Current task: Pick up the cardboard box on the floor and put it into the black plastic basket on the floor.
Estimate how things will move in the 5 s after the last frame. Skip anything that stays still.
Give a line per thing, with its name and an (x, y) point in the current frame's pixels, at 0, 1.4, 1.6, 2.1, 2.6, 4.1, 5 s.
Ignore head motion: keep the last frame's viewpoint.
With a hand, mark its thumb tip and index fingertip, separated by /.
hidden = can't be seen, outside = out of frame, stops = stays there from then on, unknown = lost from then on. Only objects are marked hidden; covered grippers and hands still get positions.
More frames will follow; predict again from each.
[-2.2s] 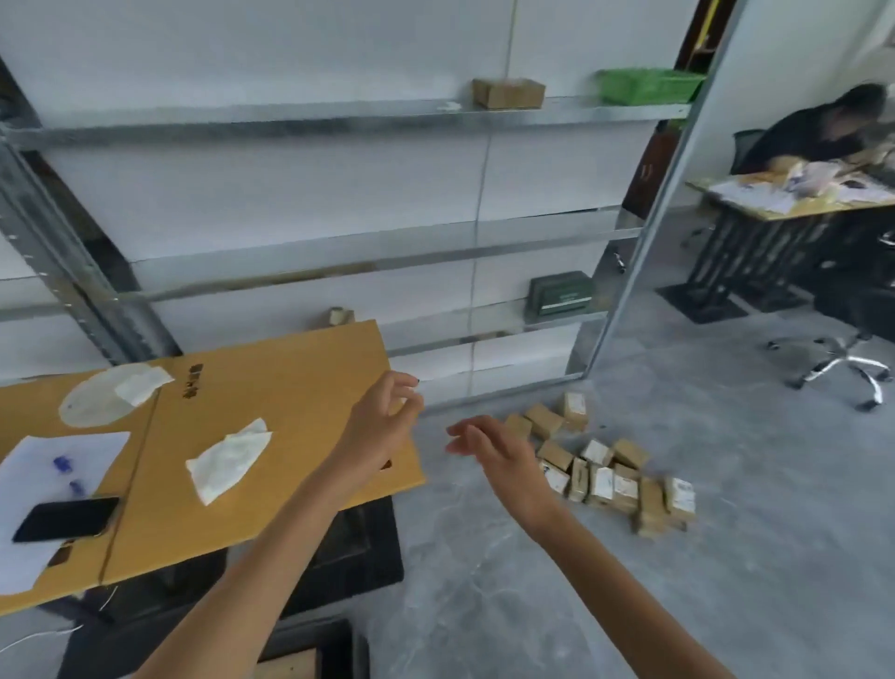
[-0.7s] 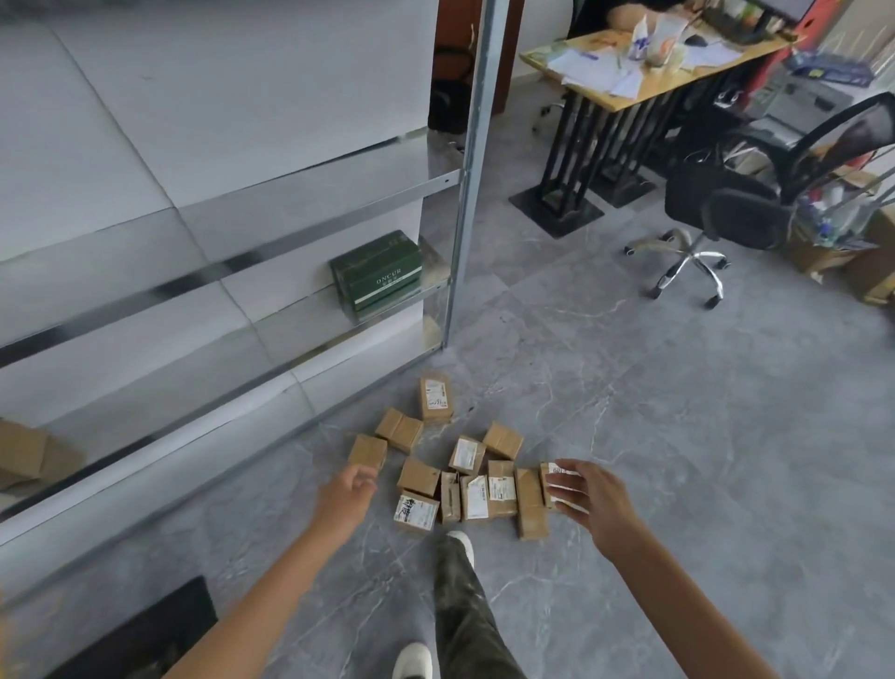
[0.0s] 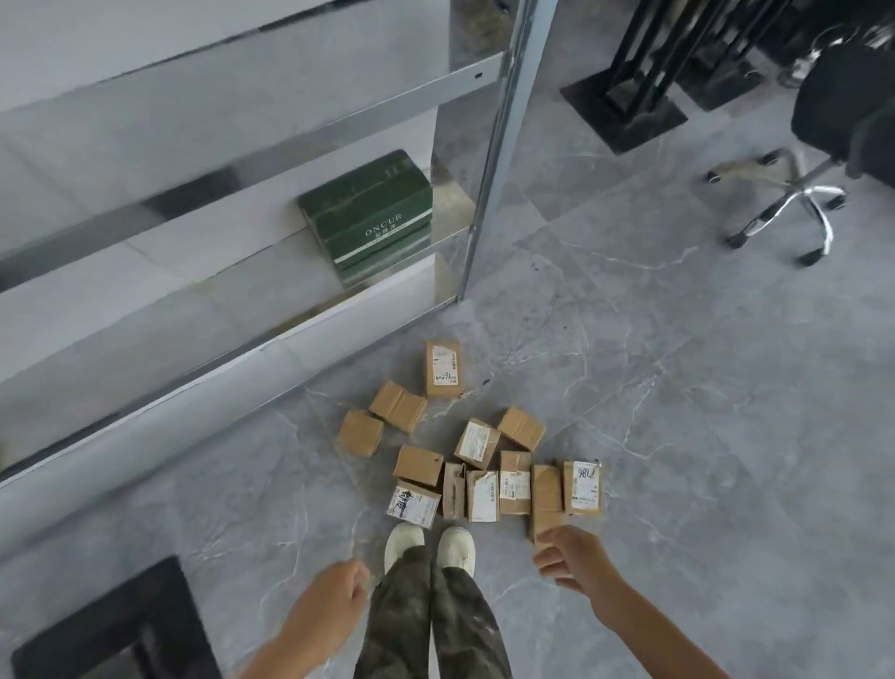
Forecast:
squarish cardboard box with large white label: (399, 406) (507, 313) (566, 183) hidden hidden hidden hidden
left hand: (362, 577)/(370, 581) (458, 309)/(435, 316) (480, 254)/(440, 216) unknown
right hand: (551, 533)/(536, 542) (581, 311)/(588, 328) (714, 225)/(732, 181) unknown

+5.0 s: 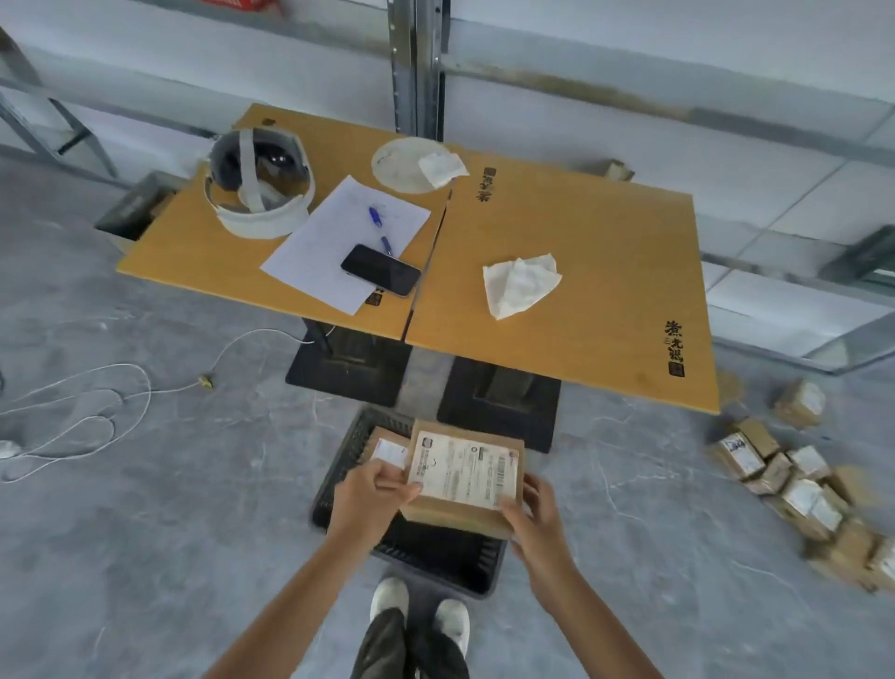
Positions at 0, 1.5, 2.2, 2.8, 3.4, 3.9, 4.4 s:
squarish cardboard box with large white label: (463, 477) (416, 509) hidden hidden hidden hidden hidden
left hand: (419, 489)/(405, 483) (396, 510)/(400, 511) (720, 267)/(737, 265) outside outside outside outside
right hand: (497, 495)/(511, 474) (433, 533)/(446, 520) (772, 350)/(756, 324) outside outside outside outside

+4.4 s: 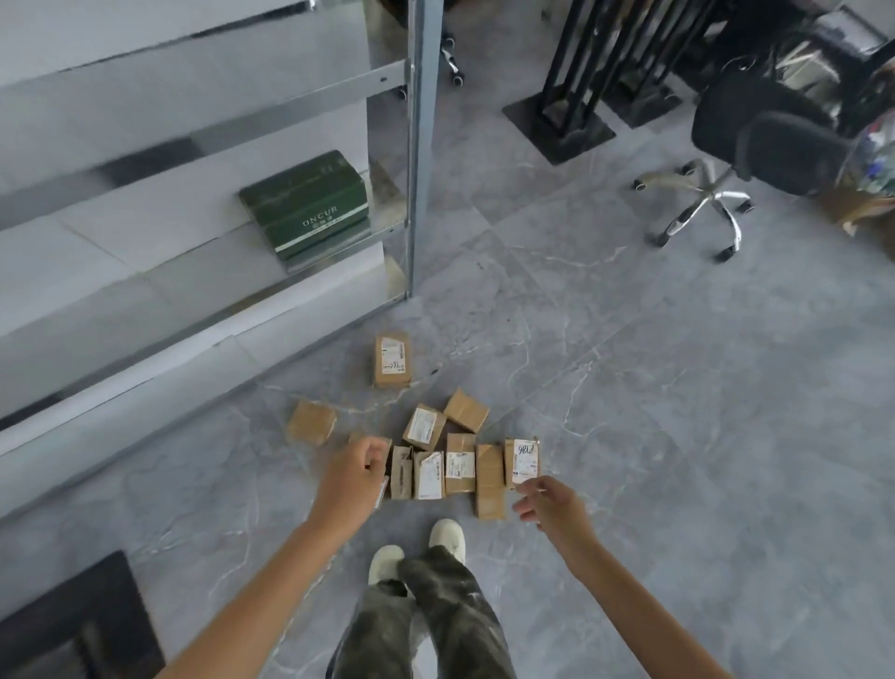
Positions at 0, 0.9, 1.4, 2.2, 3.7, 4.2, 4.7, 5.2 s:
long cardboard box with white label across its middle: (460, 463) (467, 460) (451, 448) (326, 246) hidden hidden hidden outside
left hand: (377, 455)/(388, 446) (426, 462)/(433, 461) (433, 450)/(423, 439) (274, 267)/(29, 202) unknown
right hand: (530, 485)/(515, 490) (448, 473)/(476, 455) (437, 461)/(463, 431) (470, 313)/(509, 149) unknown

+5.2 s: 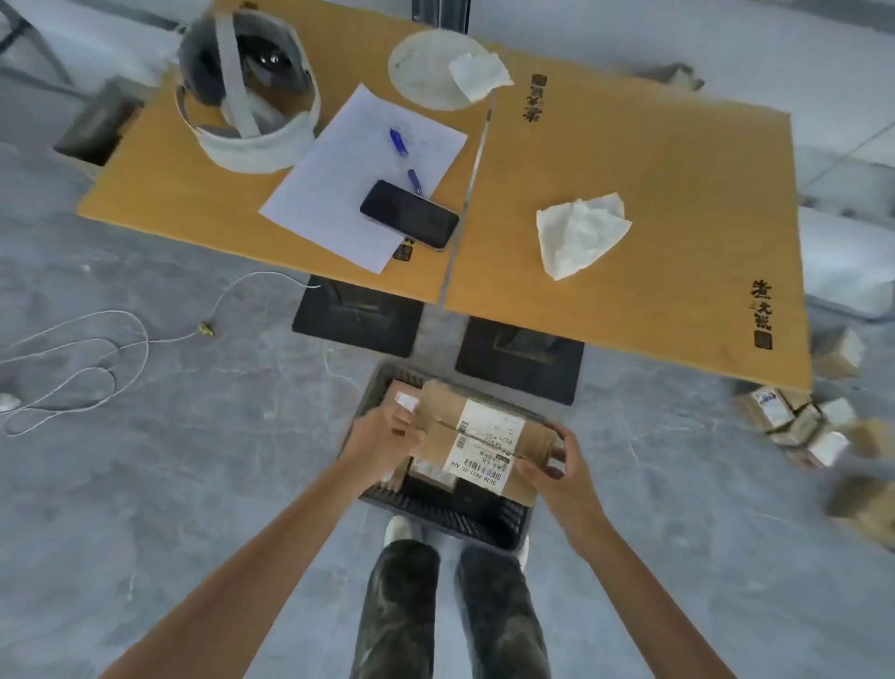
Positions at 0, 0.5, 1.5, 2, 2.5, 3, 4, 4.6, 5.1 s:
squarish cardboard box with large white label: (432, 476) (432, 476) (438, 461) (449, 467) (460, 463) (464, 458) (450, 456) (450, 460) (445, 465)
long cardboard box with white label across its middle: (482, 442) (450, 498) (458, 507) (466, 507) (464, 503) (469, 489) (489, 455) (499, 447) (502, 447)
left hand: (422, 431)/(414, 420) (420, 474)/(418, 476) (432, 464)/(417, 442) (435, 460)/(425, 440) (436, 467)/(437, 463) (439, 471)/(450, 440) (477, 465)/(477, 443) (467, 478)/(482, 451) (420, 491)/(445, 465)
right hand: (514, 463)/(536, 424) (478, 489)/(479, 495) (481, 500)/(485, 506) (485, 503)/(494, 502) (485, 507)/(495, 494) (488, 502)/(497, 483) (485, 478)/(505, 478) (496, 476)/(501, 481) (487, 455)/(486, 464)

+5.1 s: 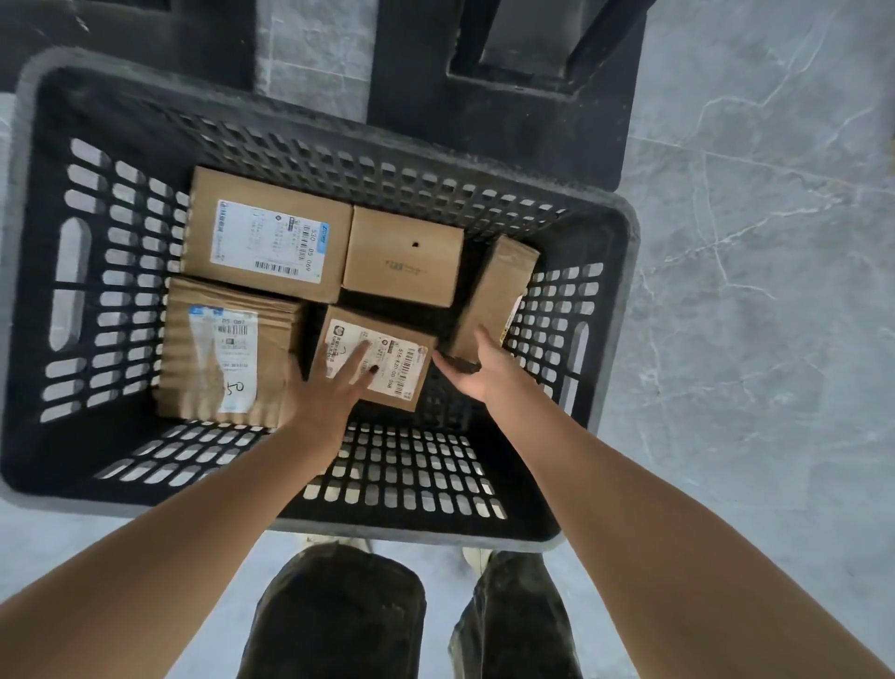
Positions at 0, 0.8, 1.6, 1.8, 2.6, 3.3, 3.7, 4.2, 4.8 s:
squarish cardboard box with large white label: (373, 358) (353, 360) (345, 355) (345, 355) (351, 357) (284, 400) (284, 400) hidden hidden
long cardboard box with white label across its middle: (495, 298) (504, 302) (496, 323) (491, 305) (490, 312) (490, 312) (490, 312) (490, 312) hidden
left hand: (324, 424)/(373, 359) (316, 433)/(349, 362) (460, 352)/(465, 295) (439, 361)/(451, 312) (348, 413)/(349, 399) (269, 429)/(287, 419) unknown
right hand: (463, 323)/(464, 341) (518, 334)/(500, 356) (465, 353)/(462, 337) (461, 343)/(457, 343) (416, 389)/(416, 391) (408, 429)/(384, 422) unknown

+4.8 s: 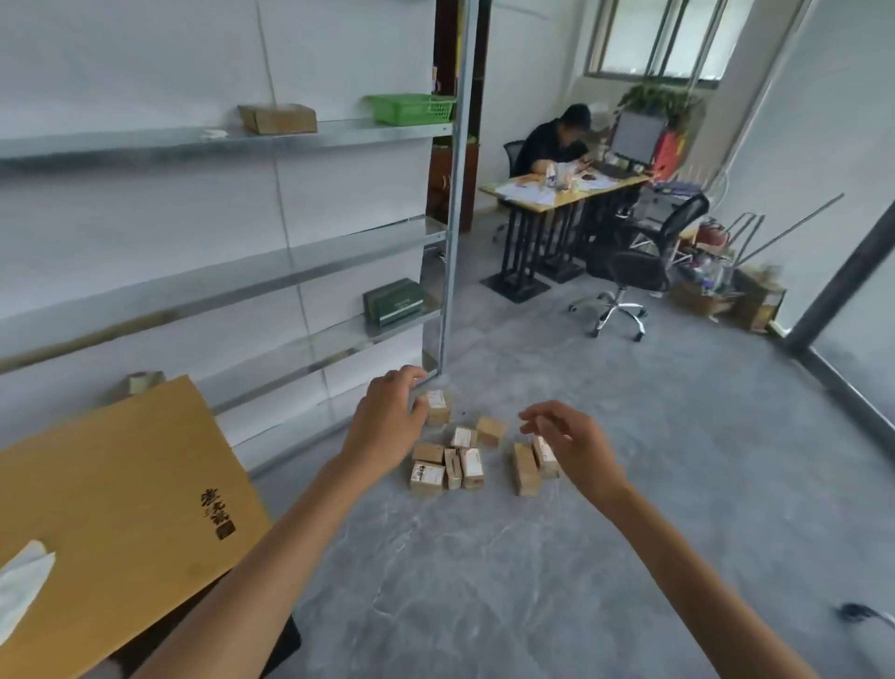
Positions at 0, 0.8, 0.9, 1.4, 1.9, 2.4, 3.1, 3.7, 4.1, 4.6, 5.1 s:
flat cardboard box with torn white label: (471, 468) (471, 468) (471, 468) (471, 468) (471, 468) (472, 461) (461, 244) (466, 150) (461, 176) (395, 237) (256, 367)
left hand: (419, 393)/(423, 370) (479, 316)/(480, 313) (476, 315)/(477, 312) (470, 341)/(470, 347) (458, 419)/(462, 422) (465, 457)/(468, 457) (453, 243)/(447, 232) (468, 149)/(444, 151) (459, 161)/(419, 160) (372, 235)/(358, 256) (227, 378)/(180, 389)
right hand: (541, 423)/(521, 421) (520, 353)/(510, 357) (520, 347)/(510, 351) (512, 343)/(505, 351) (490, 423)/(489, 428) (476, 452)/(478, 451) (469, 246)/(471, 238) (475, 158)/(478, 142) (473, 174)/(471, 157) (419, 208)/(392, 195) (271, 312)/(240, 337)

